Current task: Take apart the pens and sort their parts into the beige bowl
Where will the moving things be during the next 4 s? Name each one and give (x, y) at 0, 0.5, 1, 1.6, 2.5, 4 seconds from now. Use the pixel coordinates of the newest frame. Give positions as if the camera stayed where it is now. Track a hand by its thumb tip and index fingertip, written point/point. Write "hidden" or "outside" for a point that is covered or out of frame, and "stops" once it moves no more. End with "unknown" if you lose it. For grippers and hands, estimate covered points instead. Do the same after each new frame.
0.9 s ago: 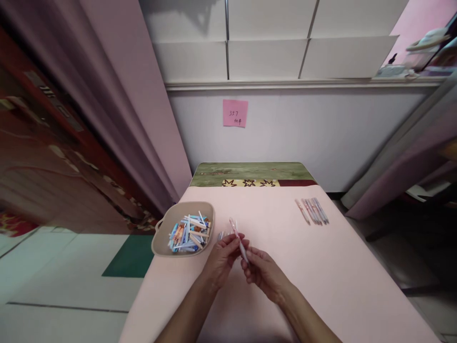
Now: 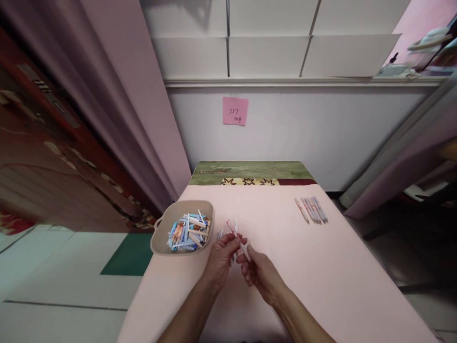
pink pen: (238, 240) (235, 236) (224, 237) (220, 243) hidden hidden
peach pen: (302, 211) (302, 211) (302, 211) (302, 211) (302, 211) (241, 257)
left hand: (240, 238)/(240, 237) (236, 235)/(235, 234) (231, 243)/(229, 243) (230, 239)/(227, 252) (235, 256)/(245, 245) (241, 247)/(243, 243)
right hand: (248, 245)/(241, 259) (242, 255)/(247, 259) (255, 249)/(257, 260) (249, 262)/(251, 272) (247, 233)/(243, 229) (247, 263)/(238, 274)

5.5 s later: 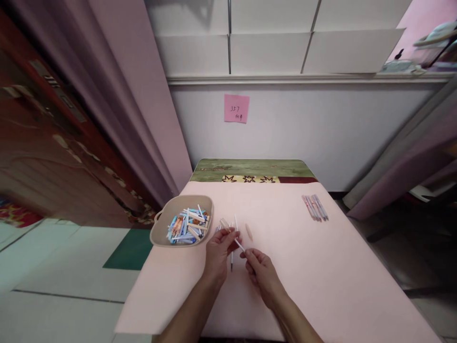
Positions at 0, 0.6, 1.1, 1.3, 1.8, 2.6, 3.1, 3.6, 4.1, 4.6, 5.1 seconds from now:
pink and white pen: (309, 208) (309, 208) (309, 208) (309, 208) (308, 203) (242, 255) (235, 256) (233, 253) (235, 248) (231, 238) (222, 234)
left hand: (234, 231)/(232, 229) (236, 239)/(235, 239) (232, 235)/(230, 242) (229, 240)/(228, 241) (229, 253)/(232, 254) (240, 246)/(241, 243) (239, 250)/(236, 247) (237, 245)/(233, 243) (236, 242)/(235, 240) (235, 236)/(231, 235) (231, 236)/(227, 233)
right hand: (246, 252)/(244, 259) (244, 247)/(243, 248) (250, 241)/(250, 240) (268, 226)/(267, 226) (312, 213)/(316, 212) (247, 260)/(243, 265) (243, 265)/(239, 272) (242, 260)/(239, 269) (243, 257)/(243, 258) (243, 260)/(249, 262) (257, 251)/(256, 259)

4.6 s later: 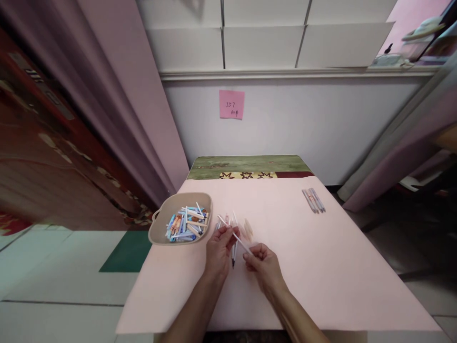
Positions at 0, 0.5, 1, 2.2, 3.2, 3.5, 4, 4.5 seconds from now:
pink and white pen: (231, 232) (223, 228) (222, 235) hidden hidden hidden hidden hidden
light blue pen: (310, 200) (310, 200) (310, 200) (283, 211) (240, 248) (236, 243) stops
left hand: (235, 230)/(231, 229) (231, 230)/(227, 228) (227, 231)/(229, 241) (237, 243)/(238, 244) (242, 244)/(240, 244) (240, 244)/(238, 242) stops
right hand: (244, 253)/(250, 255) (258, 244)/(257, 252) (248, 256)/(248, 260) (286, 220)/(288, 225) (242, 264)/(237, 265) (246, 256)/(241, 264) (246, 255)/(240, 261) (242, 262)/(247, 263)

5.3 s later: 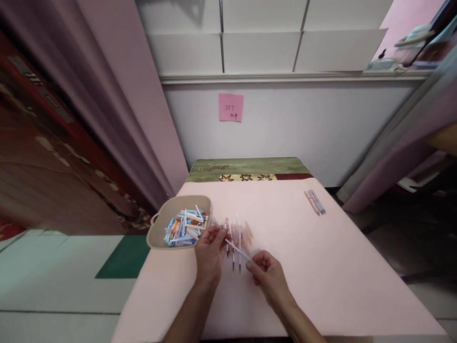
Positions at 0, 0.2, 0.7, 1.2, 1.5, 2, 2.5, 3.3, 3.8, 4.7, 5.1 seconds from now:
peach and white pen: (312, 202) (312, 202) (312, 202) (312, 202) (312, 202) (298, 201) (240, 249) (238, 247) (239, 246) (232, 240) (217, 229)
white pen refill: (239, 252) (252, 239) (237, 240) (231, 235) hidden hidden hidden hidden hidden hidden hidden
left hand: (225, 229)/(219, 228) (229, 235)/(226, 233) (237, 244)/(237, 251) (235, 238)/(233, 248) (229, 248)/(229, 248) (231, 246)/(231, 247) (238, 246)/(241, 240) (240, 245)/(237, 242) (239, 242)/(237, 240) (235, 239)/(230, 238) (226, 230)/(221, 228)
right hand: (248, 263)/(255, 265) (257, 254)/(262, 262) (246, 256)/(247, 267) (248, 263)/(252, 262) (297, 214)/(298, 215) (299, 212)/(302, 215) (247, 260)/(247, 266) (245, 258)/(242, 266) (247, 253)/(242, 262) (246, 261)/(251, 262) (260, 254)/(264, 263)

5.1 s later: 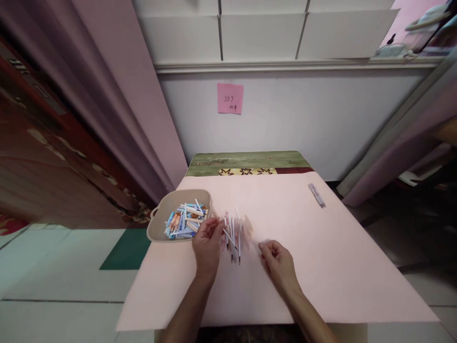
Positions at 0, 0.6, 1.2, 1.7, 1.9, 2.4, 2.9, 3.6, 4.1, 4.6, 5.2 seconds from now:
lavender pen: (316, 195) (316, 195) (314, 191) (298, 188) (288, 202) (265, 209) (240, 212) (229, 209) (209, 202) (221, 203) hidden
left hand: (225, 224)/(220, 221) (233, 239)/(229, 230) (261, 280)/(259, 282) (255, 253)/(260, 251) (251, 241)/(255, 242) (257, 217)/(260, 214) (244, 222)/(240, 221) (236, 220)/(235, 218) (218, 210)/(214, 209) (232, 214)/(228, 214) (232, 238)/(229, 228)
right hand: (260, 247)/(263, 255) (287, 223)/(287, 221) (317, 199)/(323, 200) (302, 199)/(302, 202) (286, 209)/(282, 215) (269, 230)/(264, 231) (243, 237)/(243, 243) (241, 230)/(239, 238) (254, 235)/(255, 245) (235, 235)/(234, 239) (263, 217)/(262, 216)

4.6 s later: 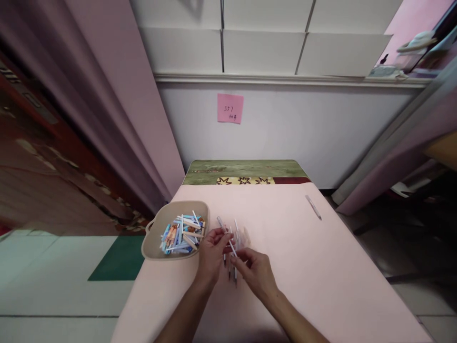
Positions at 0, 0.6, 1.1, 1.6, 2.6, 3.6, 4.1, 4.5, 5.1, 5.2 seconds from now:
pale grey pen: (313, 207) (313, 207) (313, 203) (296, 212) (233, 248) (236, 245) (236, 245) (226, 241) stops
white pen refill: hidden hidden hidden hidden hidden hidden hidden (235, 253) (255, 246) (254, 245)
left hand: (232, 234)/(228, 232) (232, 257)/(228, 246) (238, 259)/(237, 257) (251, 244)/(251, 241) (236, 249)/(234, 246) (239, 243)/(236, 241) (237, 243)/(233, 241) (232, 242)/(228, 240) (234, 248)/(231, 248) (237, 249)/(233, 248)
right hand: (236, 256)/(234, 259) (263, 234)/(261, 232) (314, 209)/(316, 211) unknown

